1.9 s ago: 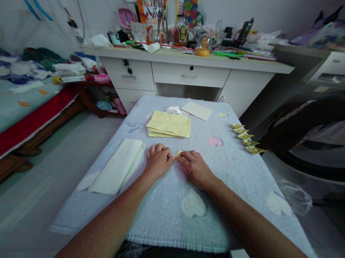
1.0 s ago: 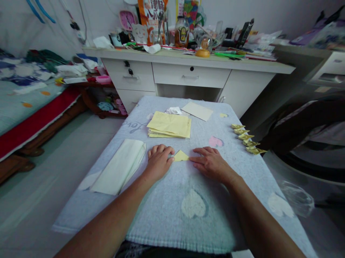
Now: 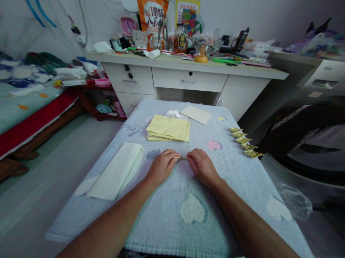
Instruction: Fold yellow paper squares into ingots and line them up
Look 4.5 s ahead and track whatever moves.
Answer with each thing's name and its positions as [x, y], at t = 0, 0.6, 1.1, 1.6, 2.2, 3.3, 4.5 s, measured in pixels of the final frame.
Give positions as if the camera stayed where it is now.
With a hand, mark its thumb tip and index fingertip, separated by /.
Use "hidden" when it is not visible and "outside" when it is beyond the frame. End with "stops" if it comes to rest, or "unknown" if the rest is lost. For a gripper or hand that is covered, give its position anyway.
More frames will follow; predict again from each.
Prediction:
left hand: [177, 159]/[182, 159] [176, 159]/[174, 160] [182, 168]/[181, 167] [185, 167]/[182, 156] [182, 161]/[180, 156] [185, 162]/[184, 167] [186, 169]/[182, 174]
right hand: [188, 159]/[186, 159] [190, 157]/[195, 156] [183, 163]/[186, 163] [184, 163]/[189, 163] [190, 162]/[185, 161] [186, 159]/[187, 165] [187, 160]/[188, 164]

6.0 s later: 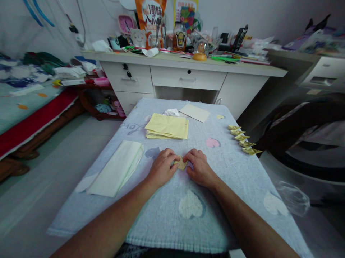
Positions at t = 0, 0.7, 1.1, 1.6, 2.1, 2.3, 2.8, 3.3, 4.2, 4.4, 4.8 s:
left hand: [177, 164]/[180, 161] [178, 164]/[178, 166] [175, 163]/[176, 164] [174, 161]/[174, 163] [174, 161]/[173, 164] [174, 161]/[173, 163] [174, 161]/[172, 163] [176, 159]/[180, 159] [176, 162]/[181, 158] [175, 162]/[181, 158] [175, 162]/[177, 155]
right hand: [190, 167]/[183, 162] [184, 164]/[182, 164] [186, 162]/[184, 163] [185, 160]/[186, 162] [184, 159]/[186, 161] [184, 159]/[187, 161] [181, 159]/[187, 161] [181, 159]/[187, 161] [185, 160]/[189, 158] [187, 160]/[189, 159] [181, 162]/[184, 158]

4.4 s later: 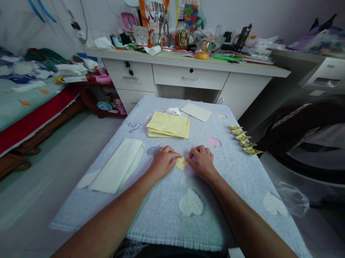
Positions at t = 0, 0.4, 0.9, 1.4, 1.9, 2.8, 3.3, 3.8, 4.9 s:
small folded yellow paper: [182, 163] [180, 162] [182, 161] [183, 159] [184, 158] [184, 157] [183, 159] [183, 160] [181, 162]
right hand: [188, 159]/[190, 157] [182, 160]/[185, 157] [182, 161]/[182, 156] [183, 156]/[185, 162] [181, 157]/[183, 163] [180, 159]/[184, 163] [180, 158]/[184, 163] [180, 158]/[183, 165] [178, 163]/[182, 168]

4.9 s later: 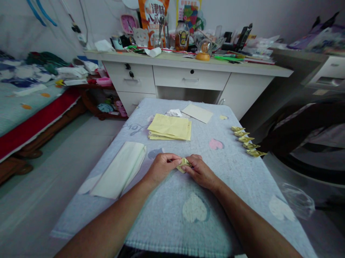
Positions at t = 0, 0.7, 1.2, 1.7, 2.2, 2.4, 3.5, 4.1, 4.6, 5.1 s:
left hand: [182, 161]/[185, 161] [186, 164]/[186, 164] [184, 162]/[182, 162] [183, 158]/[179, 159] [183, 162]/[184, 160] [180, 162]/[183, 164] [181, 164]/[181, 167] [181, 162]/[179, 164] [181, 162]/[178, 164] [182, 162]/[187, 161]
right hand: [181, 167]/[185, 172] [184, 162]/[187, 172] [185, 162]/[190, 172] [186, 164]/[186, 162] [189, 164]/[189, 166] [192, 163]/[188, 163] [190, 163]/[188, 164] [188, 160]/[190, 162] stops

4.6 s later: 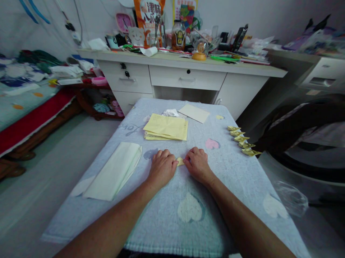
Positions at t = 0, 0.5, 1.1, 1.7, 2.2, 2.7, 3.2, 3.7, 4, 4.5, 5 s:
left hand: [177, 162]/[174, 164] [178, 162]/[182, 161] [177, 162]/[182, 161] [178, 163]/[182, 161] [175, 165]/[182, 161] [174, 165]/[181, 162] [174, 165]/[181, 163] [179, 167]/[181, 163] [178, 163]/[181, 158] stops
right hand: [184, 160]/[186, 161] [184, 160]/[186, 161] [186, 160]/[188, 159] [180, 160]/[184, 157] [179, 161]/[182, 151] [186, 161]/[184, 149] [191, 165]/[184, 159] [185, 167]/[181, 162] [183, 161]/[184, 156] [182, 160]/[186, 160] [182, 162]/[185, 161]

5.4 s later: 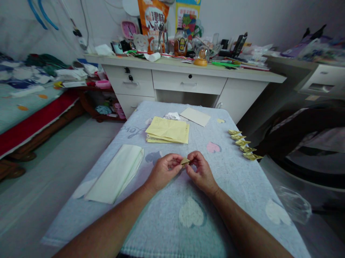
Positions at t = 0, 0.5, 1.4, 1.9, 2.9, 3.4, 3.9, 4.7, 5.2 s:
small folded yellow paper: [185, 161] [181, 161] [182, 165] [182, 167] [182, 167] [183, 169] [182, 169] [181, 168] [180, 167]
left hand: [183, 166]/[183, 160] [179, 161]/[179, 154] [185, 168]/[179, 164] [184, 166]/[182, 166] [179, 164]/[183, 165] [178, 169]/[182, 170] [181, 170]/[183, 171] [179, 168]/[181, 171] [177, 167]/[178, 168]
right hand: [187, 165]/[189, 162] [187, 170]/[178, 164] [183, 166]/[184, 168] [183, 165]/[185, 169] [190, 172]/[184, 165] [184, 172]/[182, 167] [182, 172]/[182, 168] [185, 170]/[182, 172] [183, 167]/[182, 168]

